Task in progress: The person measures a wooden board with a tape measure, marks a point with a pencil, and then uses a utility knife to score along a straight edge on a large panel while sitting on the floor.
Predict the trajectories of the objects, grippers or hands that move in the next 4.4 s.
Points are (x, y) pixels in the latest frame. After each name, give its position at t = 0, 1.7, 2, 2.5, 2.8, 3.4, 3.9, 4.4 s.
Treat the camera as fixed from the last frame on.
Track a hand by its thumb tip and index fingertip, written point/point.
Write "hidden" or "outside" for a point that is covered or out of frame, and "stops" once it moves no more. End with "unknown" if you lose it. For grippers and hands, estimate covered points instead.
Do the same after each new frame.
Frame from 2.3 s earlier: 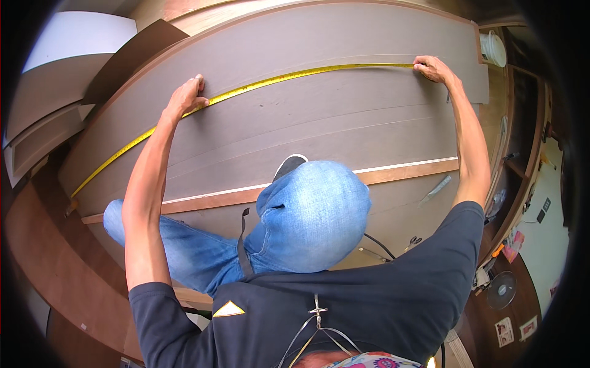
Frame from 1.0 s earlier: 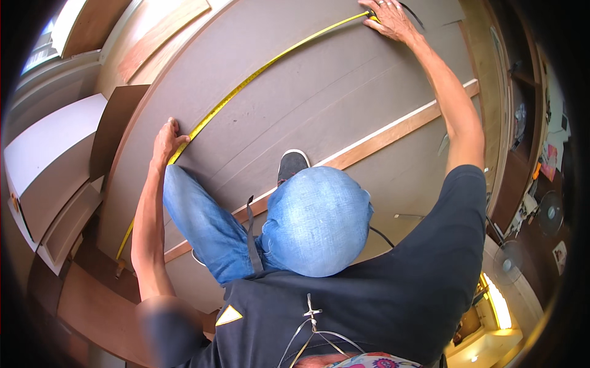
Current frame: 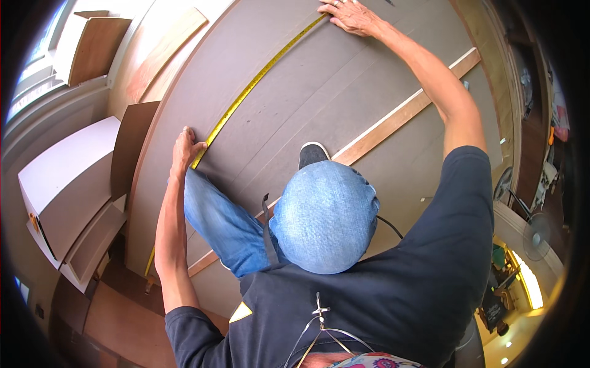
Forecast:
yellow tape measure: (334, 11) (346, 8) (353, 5) stops
yellow pencil: hidden hidden (341, 10) (325, 24) (325, 24) (324, 23) (326, 24) (331, 22)

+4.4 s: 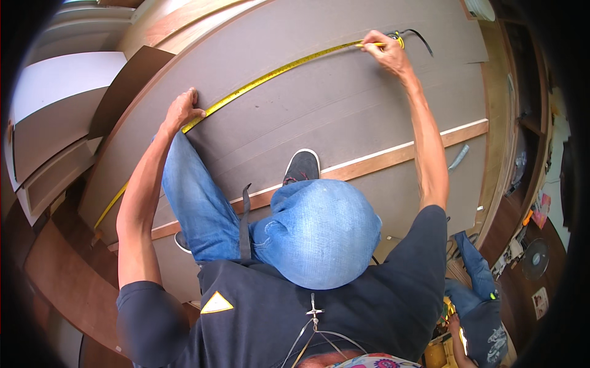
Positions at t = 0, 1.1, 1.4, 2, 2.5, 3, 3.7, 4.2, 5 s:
yellow tape measure: (395, 41) (376, 35) (379, 36) (392, 49) (377, 44) (378, 41) (388, 44) (390, 44) (397, 49)
yellow pencil: (372, 45) (375, 22) (378, 24) (391, 28) (383, 21) (384, 20) (389, 31) (391, 33) (384, 39)
left hand: (202, 114)/(192, 102) (207, 108)/(202, 107) (190, 120)/(187, 121) (134, 149)/(133, 153) (137, 170)/(139, 170) (149, 172)/(152, 174) (172, 161)/(169, 154) (183, 159)/(178, 149) (160, 125)/(159, 121)
right hand: (367, 41)/(365, 41) (378, 31)/(377, 29) (382, 33)/(381, 31) (395, 36)/(394, 36) (389, 31)/(388, 30) (390, 29)/(389, 28) (394, 40)/(394, 39) (396, 42)/(395, 41) (388, 49)/(388, 47)

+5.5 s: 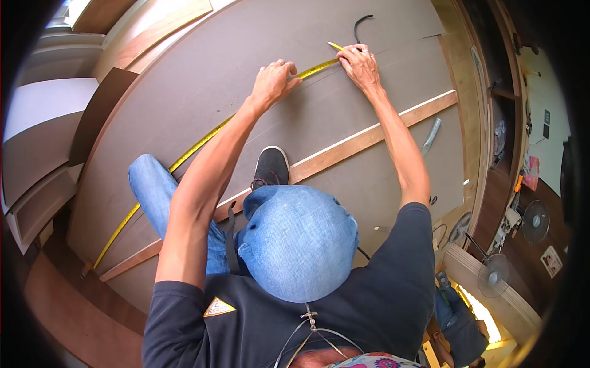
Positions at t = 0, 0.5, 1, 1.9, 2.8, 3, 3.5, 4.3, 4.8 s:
yellow tape measure: (351, 56) (354, 60) (361, 58) (357, 59) (356, 59) (356, 60) (349, 59) (338, 53) (261, 53)
yellow pencil: (337, 48) (353, 42) (344, 63) (332, 70) (329, 70) (332, 72) (363, 55) (337, 34) (258, 27)
left hand: (297, 79)/(290, 74) (298, 78)/(294, 74) (297, 77)/(293, 75) (297, 78)/(293, 76) (295, 78)/(291, 76) (295, 79)/(291, 76) (294, 76)/(294, 75) (215, 126)/(219, 125) (180, 138)/(185, 126)
right hand: (341, 59)/(341, 55) (345, 61)/(349, 41) (344, 59)/(342, 60) (330, 70)/(332, 69) (328, 70)/(329, 69) (328, 71)/(329, 70) (344, 60)/(347, 44) (339, 54)/(332, 32) (263, 52)/(252, 28)

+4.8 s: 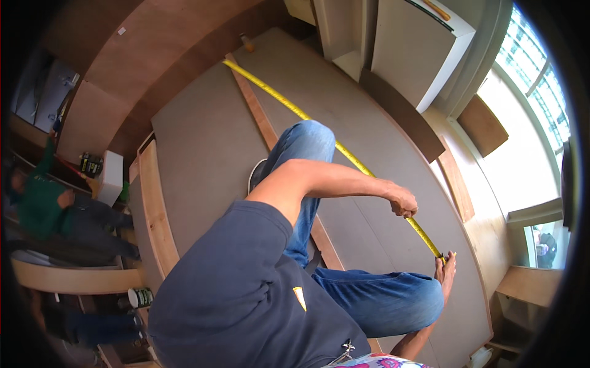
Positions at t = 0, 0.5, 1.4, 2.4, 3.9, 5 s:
yellow tape measure: (442, 260) (439, 232) (446, 215) (375, 149) (282, 165) (262, 159)
yellow pencil: (453, 256) (452, 229) hidden hidden (299, 157) (327, 116)
left hand: (403, 214)/(405, 216) (416, 190)/(419, 187) (373, 163)/(380, 157) (317, 139)/(323, 131) (290, 118)/(296, 110) (287, 110)/(292, 104)
right hand: (441, 260)/(451, 252) (435, 236)/(448, 228) (445, 212)/(458, 202) (383, 160)/(395, 150) (287, 170)/(297, 155) (318, 115)/(324, 114)

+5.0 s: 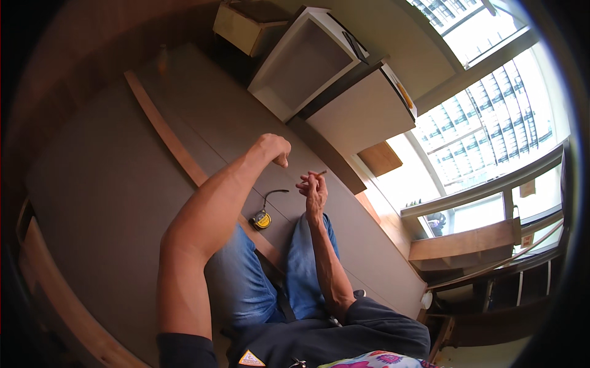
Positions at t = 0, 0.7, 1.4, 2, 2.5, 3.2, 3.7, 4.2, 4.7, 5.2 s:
yellow pencil: (317, 175) (379, 171) (480, 314) hidden hidden hidden hidden hidden hidden hidden
left hand: (285, 168)/(280, 159) (278, 170)/(272, 161) (279, 170)/(276, 162) (280, 165)/(277, 157) (280, 166)/(276, 157) (268, 178)/(261, 172) (275, 187)/(272, 181) (266, 185)/(262, 179) (270, 179)/(266, 173) (267, 176)/(262, 171)
right hand: (312, 175)/(309, 171) (367, 181)/(382, 160) (481, 335)/(496, 332) (493, 315)/(508, 295) (303, 166)/(305, 156) (292, 193)/(294, 187) (286, 196)/(288, 190) (282, 200)/(284, 192) stops

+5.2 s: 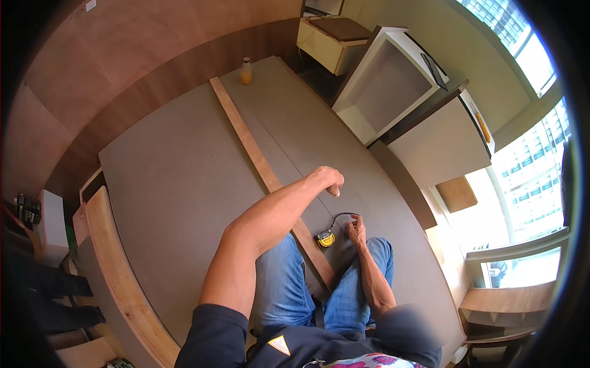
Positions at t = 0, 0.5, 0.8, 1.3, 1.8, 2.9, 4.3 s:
left hand: (335, 198)/(331, 192) (330, 199)/(327, 194) (331, 200)/(329, 193) (315, 194)/(312, 186) (322, 197)/(317, 191) (308, 176)/(311, 171) (205, 183)/(198, 173)
right hand: (348, 222)/(352, 216) (334, 223)/(339, 215) (311, 242)/(313, 228) (308, 240)/(311, 224) (318, 246)/(322, 225) (323, 248)/(327, 230) (243, 69)/(259, 59)

